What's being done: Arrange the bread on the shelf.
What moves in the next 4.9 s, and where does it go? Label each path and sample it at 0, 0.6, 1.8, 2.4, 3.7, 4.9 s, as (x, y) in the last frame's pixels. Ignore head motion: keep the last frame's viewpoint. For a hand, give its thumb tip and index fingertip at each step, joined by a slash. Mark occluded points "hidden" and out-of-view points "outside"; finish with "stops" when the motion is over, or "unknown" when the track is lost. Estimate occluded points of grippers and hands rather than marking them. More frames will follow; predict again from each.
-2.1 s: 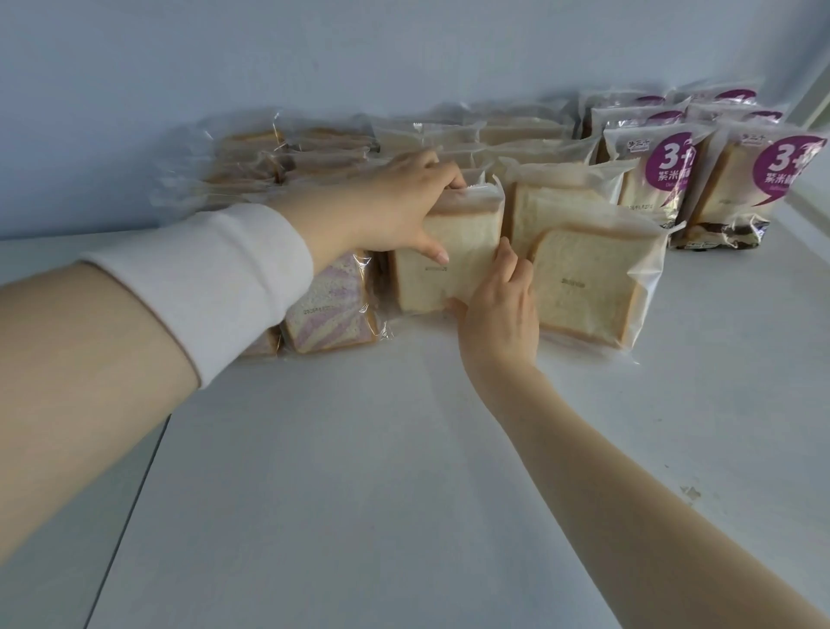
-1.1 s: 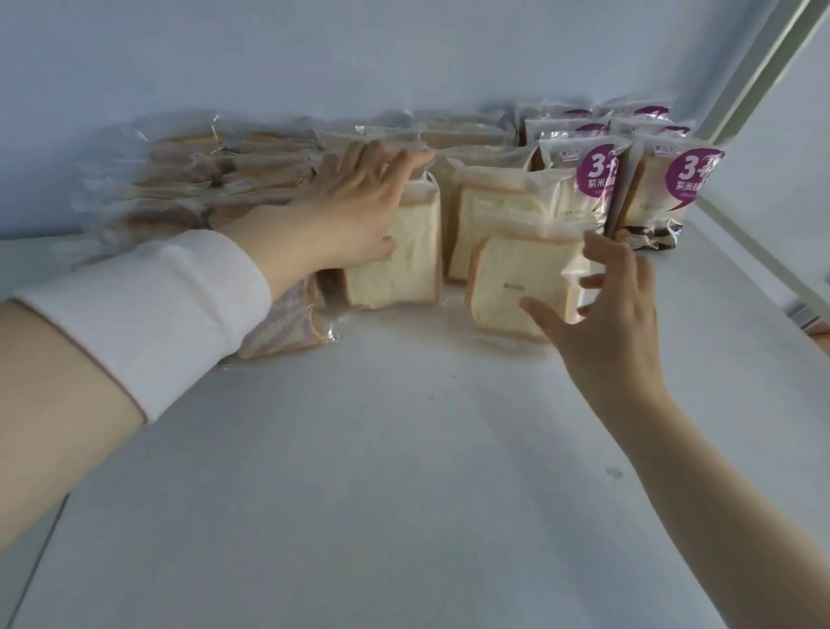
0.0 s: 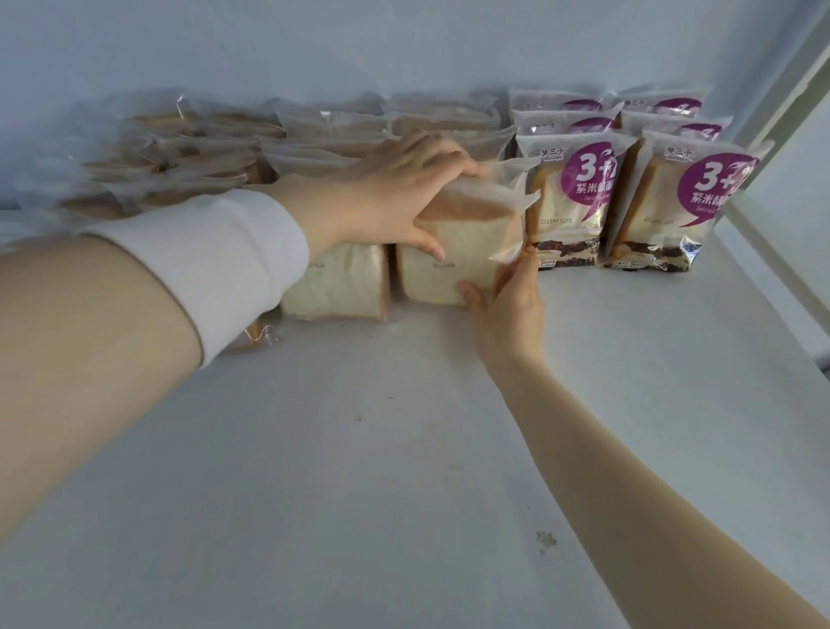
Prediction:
white toast slice in clear wrapper: (456, 252) (455, 251) (454, 268) stops
purple-label 3+2 bread pack: (573, 200) (573, 200) (556, 201) (563, 197) (555, 202) (555, 202)
purple-label 3+2 bread pack: (678, 202) (678, 202) (678, 202) (678, 202) (671, 202) (697, 258)
left hand: (445, 261)/(481, 167) (455, 232)/(475, 160) (544, 205)/(575, 120) (559, 214)/(603, 112) (686, 198)/(672, 105) (614, 458)/(625, 387)
right hand: (467, 282)/(504, 250) (470, 283)/(507, 238) (557, 249)/(591, 232) (577, 258)/(599, 249) (636, 244)/(650, 198) (724, 498)/(768, 440)

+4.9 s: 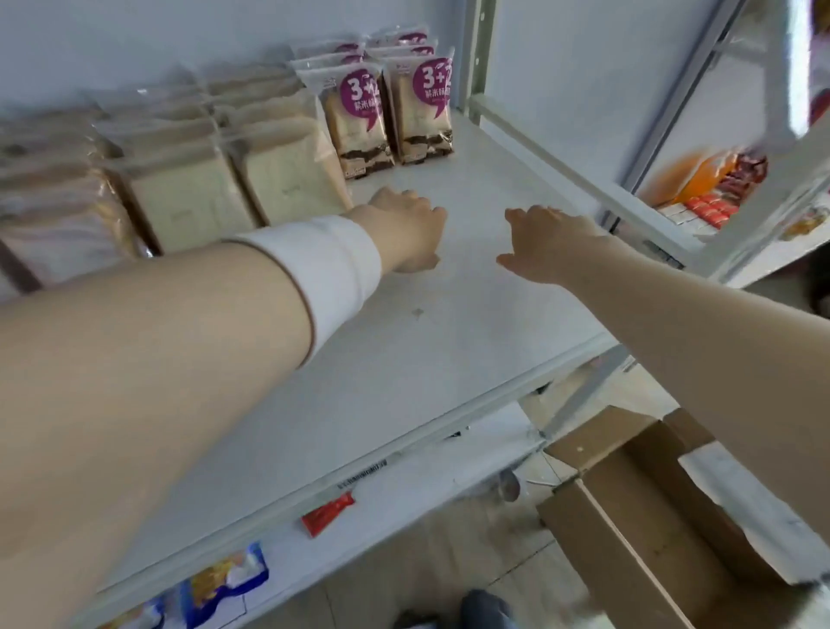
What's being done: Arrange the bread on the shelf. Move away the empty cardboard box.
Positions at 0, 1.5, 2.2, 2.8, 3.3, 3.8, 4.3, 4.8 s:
empty cardboard box with paper label: (674, 532) (674, 532) (675, 527) (715, 564) outside outside outside outside
left hand: (435, 247)/(430, 210) (687, 546)/(665, 523) (611, 442)/(592, 436) (619, 480)/(596, 472) outside outside unknown
right hand: (500, 249)/(514, 213) outside outside outside outside outside outside outside

